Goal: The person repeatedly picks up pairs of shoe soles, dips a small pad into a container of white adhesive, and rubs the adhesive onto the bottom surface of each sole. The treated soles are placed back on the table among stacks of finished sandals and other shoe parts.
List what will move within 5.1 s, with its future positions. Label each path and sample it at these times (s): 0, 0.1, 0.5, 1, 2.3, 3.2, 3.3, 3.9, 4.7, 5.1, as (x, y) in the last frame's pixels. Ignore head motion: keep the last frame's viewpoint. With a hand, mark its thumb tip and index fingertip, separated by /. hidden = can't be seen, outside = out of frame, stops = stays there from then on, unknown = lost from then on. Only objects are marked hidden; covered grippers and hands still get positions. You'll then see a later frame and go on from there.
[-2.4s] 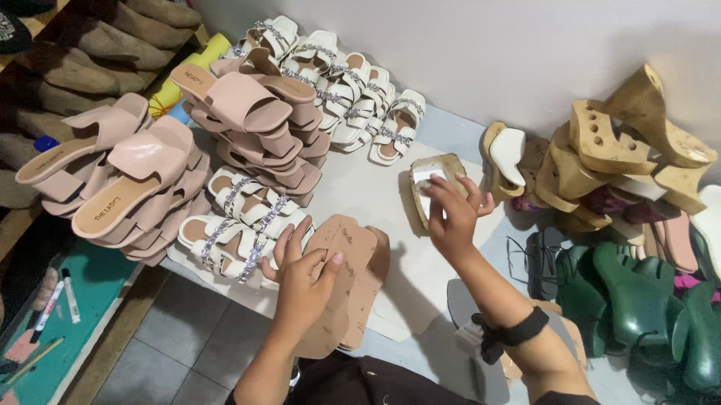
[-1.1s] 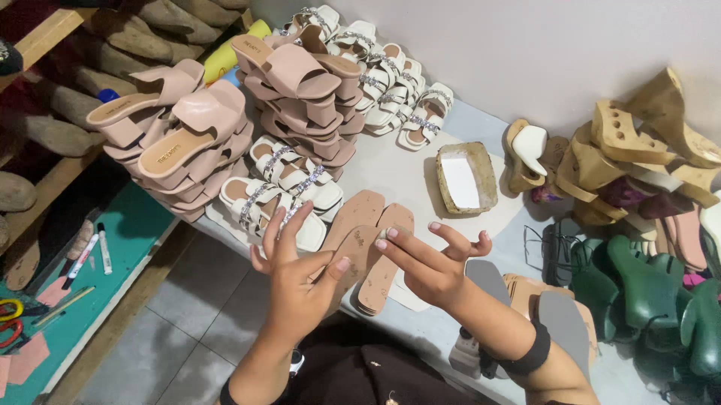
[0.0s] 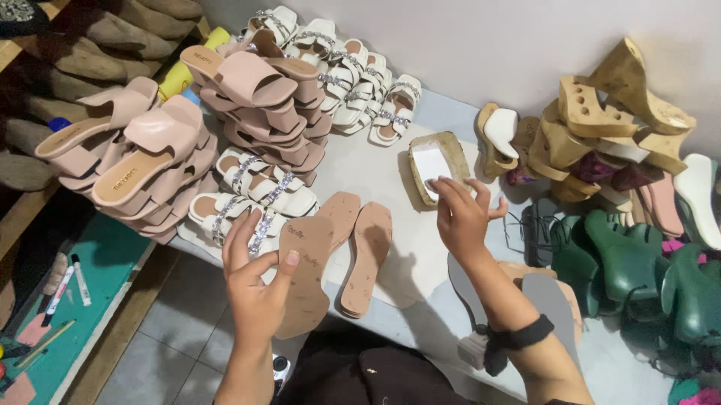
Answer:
tan shoe sole: (303, 278) (312, 273) (320, 267) (331, 266) (370, 254) (374, 236) (375, 234) (394, 228) (375, 189) (370, 177)
small adhesive pad: (434, 185) (445, 168) (449, 173) (454, 170) (439, 175) (435, 178) (423, 185) (435, 168) (391, 190) (390, 202)
left hand: (300, 256)/(293, 257) (307, 251)/(302, 252) (310, 253)/(306, 250) (318, 239)/(315, 252) (359, 228)/(352, 240) (371, 211)/(359, 224) (374, 205)/(360, 217) (398, 193)/(383, 203) (365, 158)/(361, 175) (358, 146)/(359, 167)
right hand: (441, 196)/(431, 184) (453, 180)/(444, 169) (452, 183)/(445, 174) (456, 178)/(449, 171) (441, 179)/(435, 180) (448, 180)/(442, 172) (437, 186)/(432, 180) (456, 180)/(436, 166) (413, 195)/(390, 187) (409, 206)/(392, 198)

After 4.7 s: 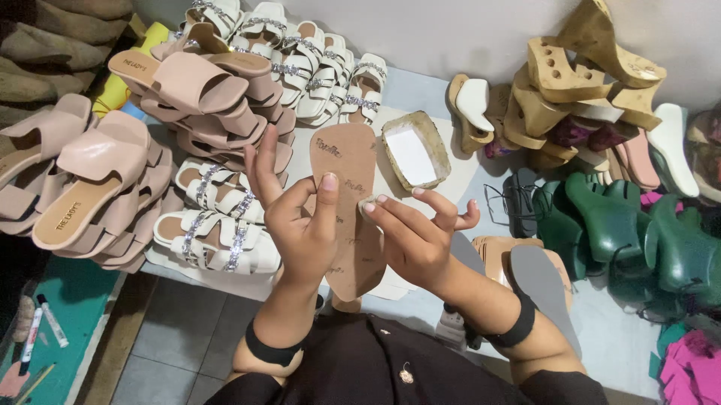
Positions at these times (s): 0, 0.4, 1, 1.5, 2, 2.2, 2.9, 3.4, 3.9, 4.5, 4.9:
tan shoe sole: (349, 211) (341, 199) (308, 189) (285, 204) (321, 200) (359, 215) (331, 220) (326, 213) (342, 229) (337, 293) (323, 295)
small adhesive pad: (367, 207) (369, 217) (378, 226) (368, 202) (387, 188) (390, 189) (420, 176) (411, 179) (377, 209) (357, 260) (368, 258)
left hand: (333, 180)/(331, 197) (322, 167)/(328, 187) (271, 154)/(287, 169) (238, 186)/(264, 189) (319, 201)/(297, 175) (350, 216)/(339, 198) (328, 220)/(319, 221) (327, 212)/(320, 211) (344, 225)/(337, 228) (343, 279)/(337, 278) (328, 284)/(324, 280)
right hand: (393, 209)/(367, 205) (390, 219)/(371, 213) (391, 228)/(375, 229) (371, 232)/(366, 209) (383, 212)/(384, 201) (392, 216)/(394, 202) (431, 174)/(419, 167) (420, 176)/(414, 173) (393, 202)/(389, 208) (364, 272)/(351, 264) (383, 263)/(363, 266)

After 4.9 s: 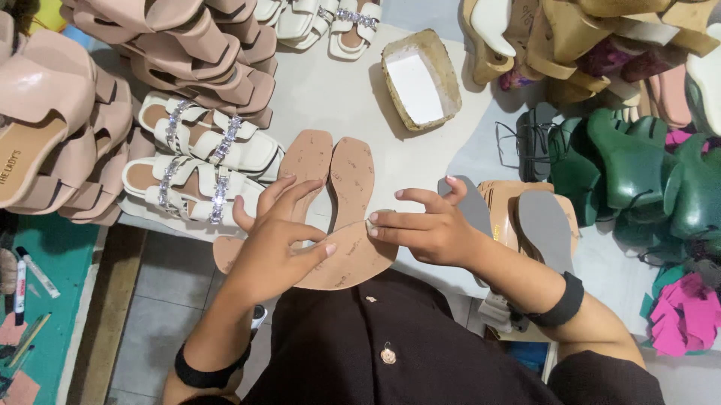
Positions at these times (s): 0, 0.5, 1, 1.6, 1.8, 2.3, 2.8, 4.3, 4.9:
tan shoe sole: (327, 263) (310, 255) (303, 264) (295, 225) (309, 215) (360, 201) (352, 184) (356, 211) (356, 211)
tan shoe sole with grey backing: (472, 210) (472, 210) (472, 210) (472, 210) (472, 210) (472, 210) (472, 210) (472, 210) (486, 247)
small adhesive pad: (377, 219) (376, 212) (365, 211) (360, 220) (383, 192) (397, 159) (397, 119) outside outside
left hand: (333, 251)/(328, 245) (311, 250)/(306, 245) (298, 262)/(291, 257) (281, 234)/(274, 235) (292, 218)/(283, 218) (355, 215)/(344, 218) (361, 231)/(340, 219) (443, 260)/(422, 256) (507, 262)/(472, 233)
right hand: (394, 224)/(372, 229) (394, 212)/(374, 217) (380, 214)/(361, 219) (378, 219)/(358, 220) (393, 208)/(376, 202) (385, 171)/(383, 173) (383, 152)/(387, 128) outside outside

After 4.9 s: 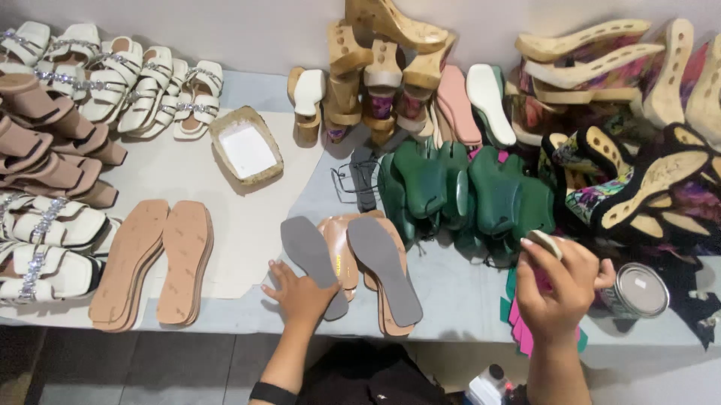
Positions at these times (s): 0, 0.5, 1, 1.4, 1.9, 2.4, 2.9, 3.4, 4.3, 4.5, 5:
tan shoe sole with grey backing: (314, 264) (307, 265) (265, 336) (194, 314) (171, 280) (157, 238) (152, 213) (162, 206) (164, 205) (154, 200) (183, 219)
small adhesive pad: (545, 243) (515, 239) (317, 263) (226, 272) (226, 208) (255, 164) (265, 159) (271, 161) (269, 161) (263, 135) (201, 112)
left hand: (344, 275)/(319, 257) (311, 296)/(290, 304) outside/(246, 374) (153, 364)/(154, 354) (138, 322)/(139, 316) (125, 271)/(127, 281) (127, 242)/(127, 251) (141, 236)/(140, 242) (143, 233)/(141, 238) (137, 226)/(135, 232) (156, 252)/(154, 244)
right hand: (521, 253)/(525, 241) (497, 256)/(500, 243) (317, 302)/(315, 275) (219, 307)/(230, 283) (227, 235)/(222, 223) (256, 179)/(250, 171) (273, 151)/(269, 150) (281, 157)/(274, 159) (278, 155)/(274, 154) (268, 145)/(261, 139) (216, 128)/(201, 110)

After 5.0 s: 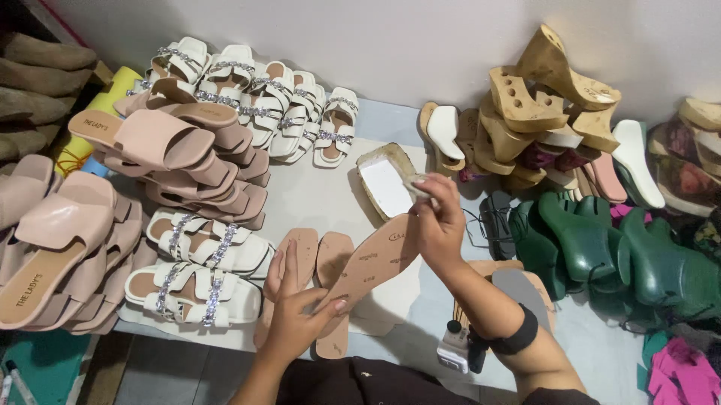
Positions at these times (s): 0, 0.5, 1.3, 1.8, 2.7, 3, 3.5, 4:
tan shoe sole with grey backing: (360, 276) (338, 306) (294, 347) (276, 338) (269, 309) (275, 318) (265, 299) (252, 315)
small adhesive pad: (416, 186) (367, 226) (310, 307) (303, 294) (346, 247) (305, 246) (301, 221) (292, 268)
left hand: (343, 310)/(335, 299) (340, 285)/(332, 287) (285, 341)/(287, 340) (268, 337)/(269, 334) (245, 298)/(250, 299) (260, 294)/(259, 294) (244, 287)/(248, 287) (224, 301)/(231, 303)
right hand: (424, 201)/(420, 187) (376, 249)/(362, 236) (327, 304)/(310, 306) (324, 295)/(302, 301) (361, 252)/(344, 257) (322, 251)/(307, 253) (324, 240)/(302, 238) (319, 273)/(290, 274)

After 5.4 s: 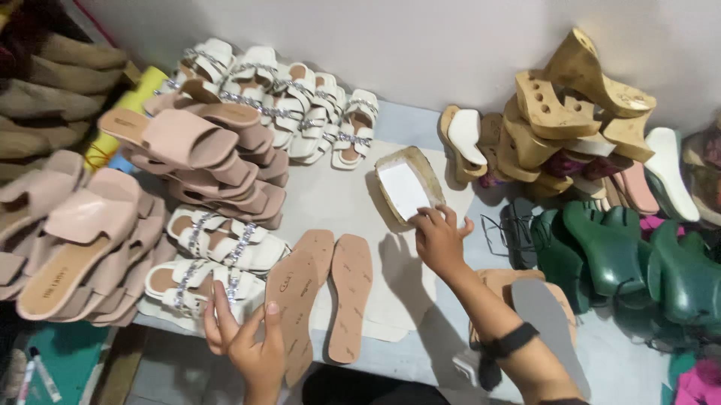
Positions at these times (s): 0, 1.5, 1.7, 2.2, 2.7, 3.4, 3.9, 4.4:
tan shoe sole with grey backing: (293, 315) (318, 259) (311, 269) (346, 289) (343, 297) (331, 309) (325, 314) (301, 300)
small adhesive pad: (417, 219) (377, 252) (370, 259) (376, 244) (352, 277) (351, 260) (355, 253) (366, 251)
left hand: (276, 308)/(273, 306) (265, 293)/(223, 267) (289, 305)/(250, 281) (336, 305)/(332, 299) (329, 305)/(330, 307) (324, 312)/(322, 308) (319, 310)/(316, 309) (294, 293)/(289, 295)
right hand: (419, 231)/(412, 225) (377, 293)/(378, 274) (377, 294)/(373, 276) (384, 283)/(373, 261) (352, 295)/(347, 293) (374, 258)/(352, 263) (384, 248)/(354, 254) (378, 251)/(366, 252)

